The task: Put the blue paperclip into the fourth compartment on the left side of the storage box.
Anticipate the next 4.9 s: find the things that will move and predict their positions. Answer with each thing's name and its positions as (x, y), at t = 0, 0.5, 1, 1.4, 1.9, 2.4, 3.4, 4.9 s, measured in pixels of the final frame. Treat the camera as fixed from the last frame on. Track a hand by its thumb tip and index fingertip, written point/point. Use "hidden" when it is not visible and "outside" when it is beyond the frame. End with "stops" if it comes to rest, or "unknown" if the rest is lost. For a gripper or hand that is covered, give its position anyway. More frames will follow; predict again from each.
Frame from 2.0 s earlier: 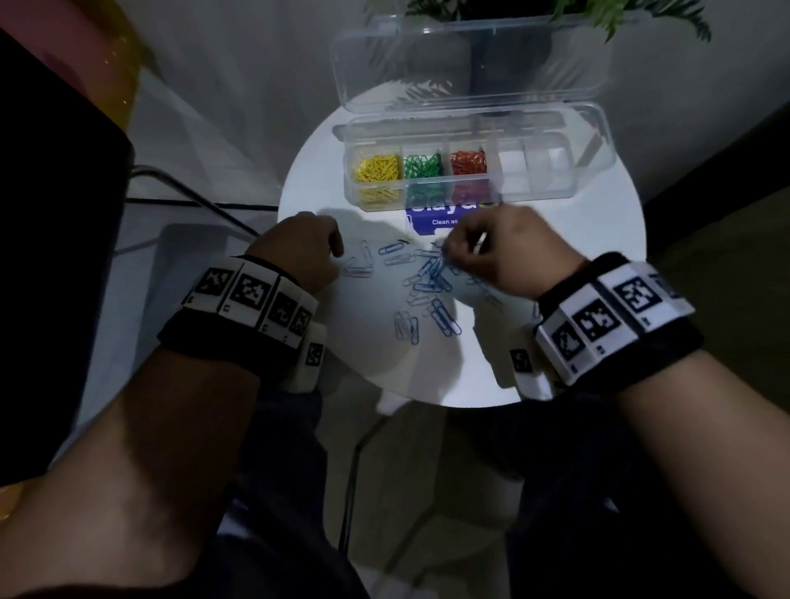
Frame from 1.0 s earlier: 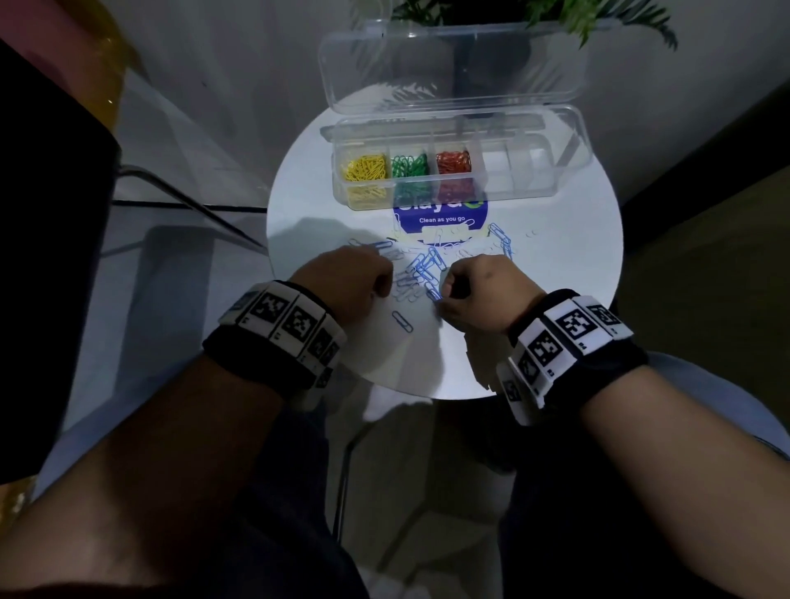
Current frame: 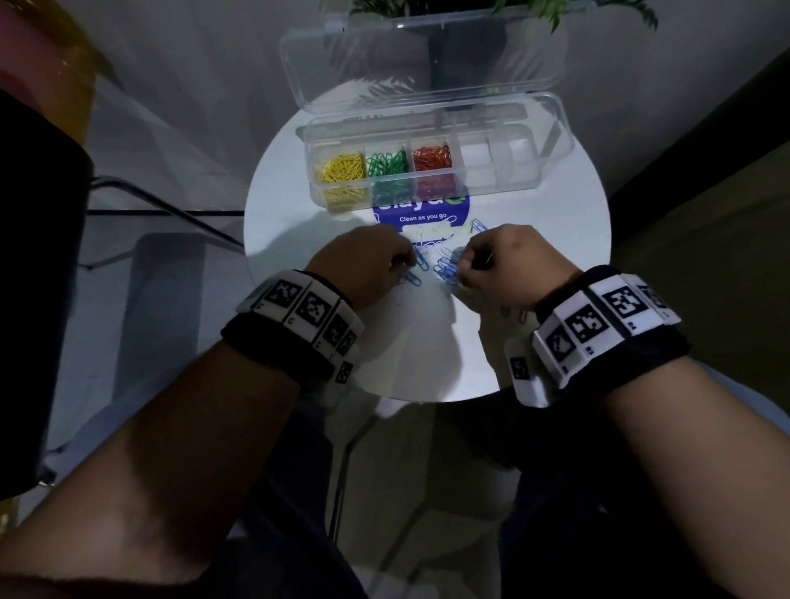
bunch of blue paperclips: (449, 268) (491, 133) (465, 181) (465, 181) (465, 181) (465, 181) (465, 181) hidden
bunch of blue paperclips: hidden (451, 268) (451, 268) (451, 268) (451, 268) (451, 268) (436, 272) (483, 156)
left hand: (405, 265)/(414, 260) (425, 257)/(430, 259) (440, 190)/(450, 165) (459, 161)/(472, 132) (408, 235)/(414, 232) (449, 240)/(466, 229) (431, 267)/(430, 264) (470, 162)/(472, 159)
right hand: (464, 264)/(464, 272) (499, 136)/(496, 147) (498, 178)/(494, 176) (482, 193)/(476, 190) (497, 234)/(492, 226) (483, 261)/(475, 262) (499, 229)/(493, 221) (514, 223)/(495, 229)

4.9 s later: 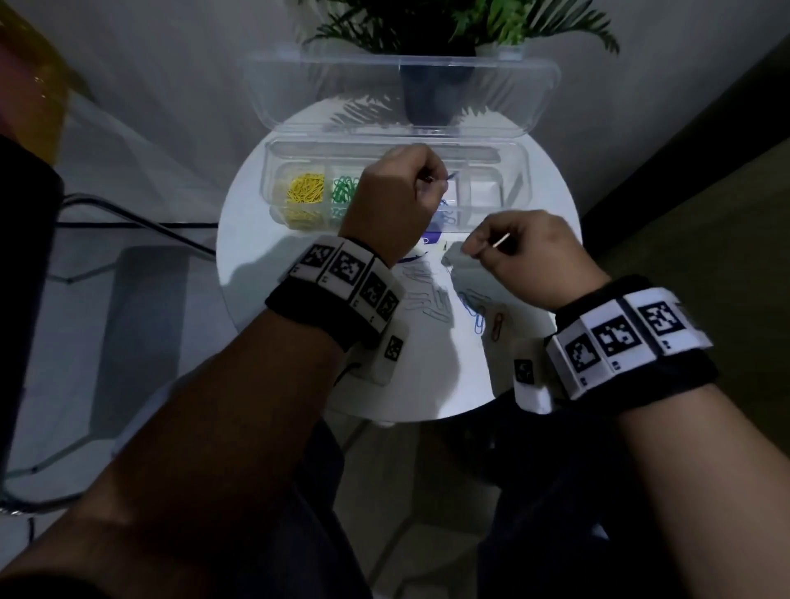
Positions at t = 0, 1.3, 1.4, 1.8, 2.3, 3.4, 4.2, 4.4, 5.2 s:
bunch of blue paperclips: (474, 309) (449, 265) (453, 264) (451, 260) (450, 259) (440, 194) hidden hidden hidden
bunch of blue paperclips: hidden (373, 287) (372, 286) (381, 279) (385, 278) (425, 186) hidden hidden hidden
left hand: (437, 184)/(440, 180) (364, 301)/(362, 298) (362, 298)/(360, 297) (382, 285)/(393, 277) (383, 277)/(387, 277) (420, 185)/(428, 172) (355, 278)/(358, 272) (365, 295)/(355, 281) (362, 285)/(369, 279)
right hand: (482, 244)/(463, 250) (459, 260)/(458, 263) (465, 252)/(463, 256) (462, 251)/(459, 254) (459, 249)/(453, 253) (491, 187)/(480, 182) (381, 278)/(379, 274) (365, 291)/(377, 284) (390, 280)/(391, 277)

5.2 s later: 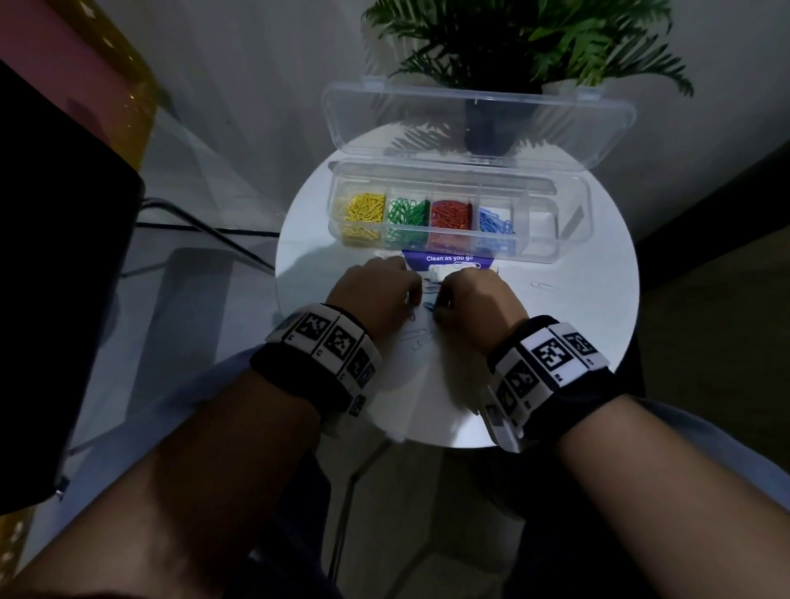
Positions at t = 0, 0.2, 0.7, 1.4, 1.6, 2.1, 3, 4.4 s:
bunch of blue paperclips: (431, 305) (429, 308) (435, 288) (513, 205) (501, 221) hidden hidden hidden
bunch of blue paperclips: hidden hidden (386, 281) (440, 268) hidden hidden hidden hidden
left hand: (413, 304)/(420, 299) (404, 288)/(403, 285) (379, 272)/(384, 265) (431, 269)/(441, 263) (460, 245)/(465, 240) (489, 207)/(504, 194) (414, 323)/(420, 308) (350, 298)/(353, 278)
right hand: (442, 302)/(442, 298) (437, 306)/(441, 304) (448, 282)/(450, 293) (514, 210)/(515, 199) (532, 198)/(527, 198) (536, 272)/(524, 273) (529, 298)/(523, 293) (492, 259)/(493, 264)

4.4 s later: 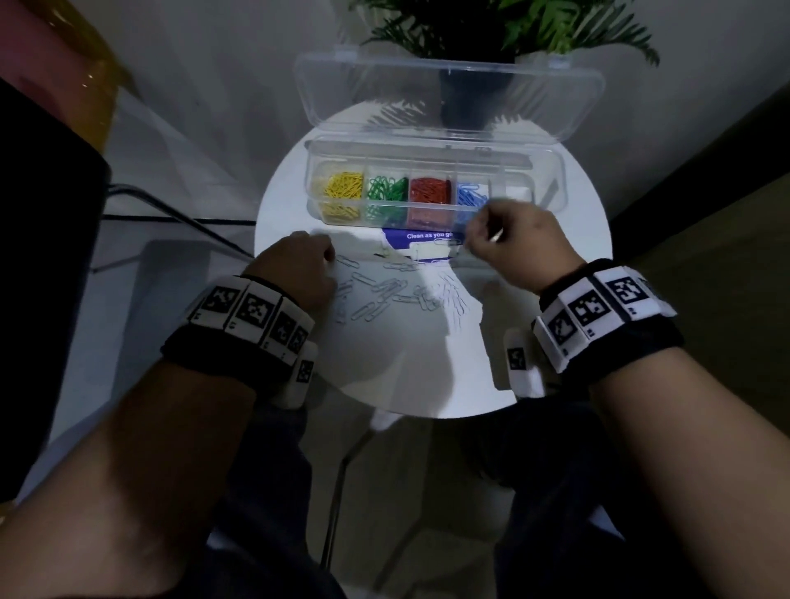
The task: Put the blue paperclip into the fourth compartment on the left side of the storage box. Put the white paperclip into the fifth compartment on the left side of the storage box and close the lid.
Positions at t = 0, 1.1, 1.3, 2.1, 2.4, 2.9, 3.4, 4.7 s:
bunch of white paperclips: hidden hidden (453, 271) (539, 195) hidden hidden hidden hidden
bunch of white paperclips: hidden hidden hidden (515, 196) (551, 184) (536, 198) hidden hidden
bunch of white paperclips: hidden hidden hidden hidden hidden hidden (432, 278) (539, 176)
left hand: (333, 278)/(335, 258) (408, 284)/(410, 282) (415, 279)/(416, 274) (513, 207)/(511, 200) (547, 187)/(547, 185) (467, 208)/(475, 204) (421, 317)/(408, 263) (433, 290)/(437, 285)
right hand: (472, 233)/(473, 238) (437, 290)/(431, 289) (464, 275)/(454, 276) (581, 178)/(568, 172) (583, 207)/(570, 205) (510, 279)/(523, 255) (435, 311)/(451, 271) (542, 184)/(540, 170)

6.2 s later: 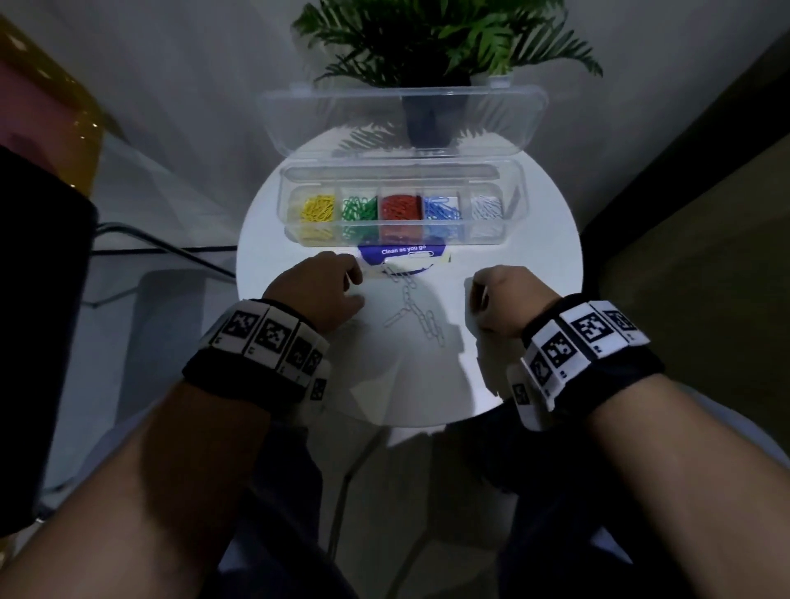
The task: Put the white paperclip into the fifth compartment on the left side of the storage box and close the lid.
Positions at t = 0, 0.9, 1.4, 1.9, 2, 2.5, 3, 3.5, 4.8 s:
bunch of white paperclips: (426, 321) (426, 321) (428, 309) (520, 203) (516, 173) (505, 208) hidden hidden hidden
left hand: (363, 296)/(358, 282) (397, 341)/(394, 311) (403, 311)/(403, 307) (458, 244)/(457, 243) (464, 243)/(463, 241) (509, 190)/(508, 186) (391, 231)/(407, 229) (336, 285)/(335, 265) (377, 292)/(394, 281)
right hand: (485, 304)/(477, 303) (427, 322)/(418, 303) (441, 312)/(428, 303) (507, 194)/(518, 178) (505, 177)/(512, 164) (532, 195)/(527, 194) (478, 262)/(460, 248) (430, 271)/(424, 269) (402, 353)/(408, 311)

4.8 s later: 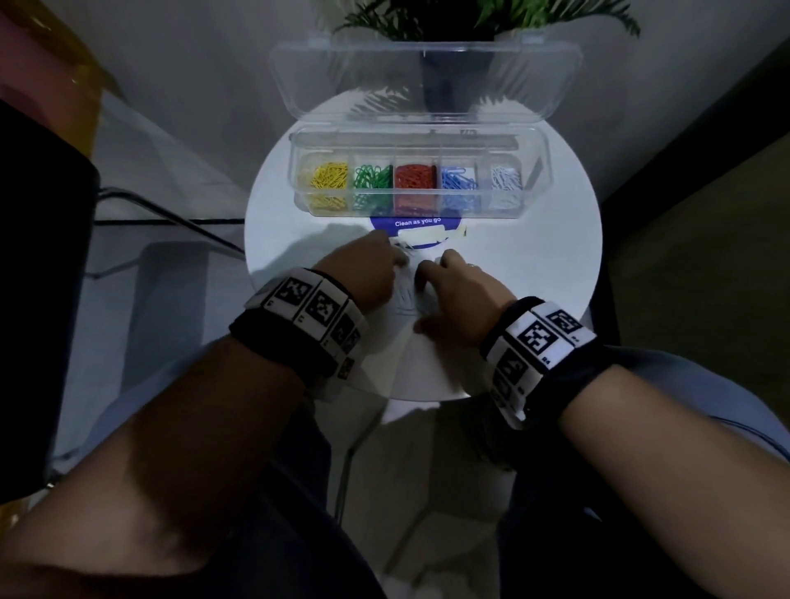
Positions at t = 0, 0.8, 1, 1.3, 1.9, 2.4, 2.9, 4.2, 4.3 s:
bunch of white paperclips: (405, 290) (434, 311) (437, 303) (503, 199) (514, 176) hidden hidden hidden hidden
left hand: (390, 265)/(406, 254) (407, 297)/(415, 291) (403, 294)/(415, 289) (399, 292)/(417, 286) (473, 199)/(489, 192) (514, 163)/(527, 160) (428, 209)/(442, 206) (416, 269)/(407, 254) (421, 271)/(410, 256)
right hand: (414, 328)/(420, 285) (448, 303)/(438, 297) (448, 297)/(442, 293) (505, 181)/(501, 171) (548, 153)/(537, 150) (553, 220)/(542, 218) (473, 268)/(464, 258) (443, 293)/(430, 282) (445, 286)/(433, 275)

